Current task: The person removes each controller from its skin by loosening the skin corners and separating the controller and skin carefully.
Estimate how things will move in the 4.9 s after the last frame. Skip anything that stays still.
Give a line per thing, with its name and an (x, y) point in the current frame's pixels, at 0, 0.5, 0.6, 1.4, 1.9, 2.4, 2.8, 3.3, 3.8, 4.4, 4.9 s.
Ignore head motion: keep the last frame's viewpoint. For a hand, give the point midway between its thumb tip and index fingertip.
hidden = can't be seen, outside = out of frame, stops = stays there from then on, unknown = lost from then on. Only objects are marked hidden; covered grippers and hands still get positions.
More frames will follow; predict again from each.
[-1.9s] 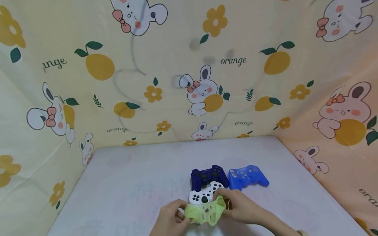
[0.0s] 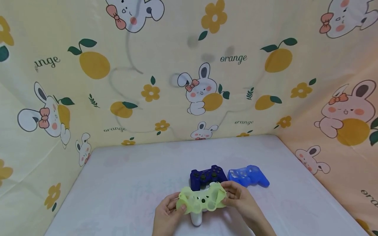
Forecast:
light green silicone controller skin: (201, 199) (199, 197) (198, 196) (199, 196) (200, 195) (200, 193) (201, 193) (198, 191) (198, 192) (206, 196) (236, 203)
left hand: (187, 198) (184, 195) (183, 194) (185, 198) (184, 198) (183, 197) (185, 198) (181, 196) (181, 196) (189, 201) (217, 210)
right hand: (224, 193) (224, 193) (223, 193) (222, 189) (223, 190) (225, 188) (224, 183) (222, 190) (223, 194) (231, 198) (261, 206)

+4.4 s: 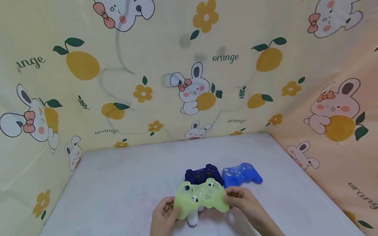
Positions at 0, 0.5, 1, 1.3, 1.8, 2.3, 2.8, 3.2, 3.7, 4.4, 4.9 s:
light green silicone controller skin: (201, 196) (231, 202) (251, 198) (256, 198) (255, 198) (255, 199) stops
left hand: (185, 202) (212, 209) (235, 207) (243, 206) (243, 203) (243, 206) (237, 202) (225, 197) (197, 191) (188, 203) (192, 204)
right hand: (226, 196) (255, 203) (272, 197) (277, 197) (278, 198) (277, 198) (268, 188) (248, 188) (236, 190) (226, 190) (223, 192)

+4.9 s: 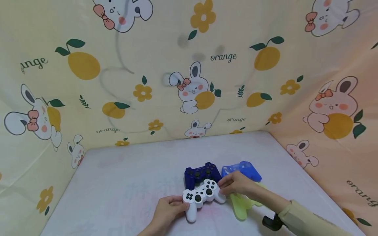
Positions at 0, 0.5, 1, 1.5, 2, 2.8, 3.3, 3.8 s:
white game controller: (201, 193) (200, 195) (205, 199) (207, 201) stops
right hand: (222, 190) (217, 191) (223, 196) (226, 198) (226, 199) (225, 199) stops

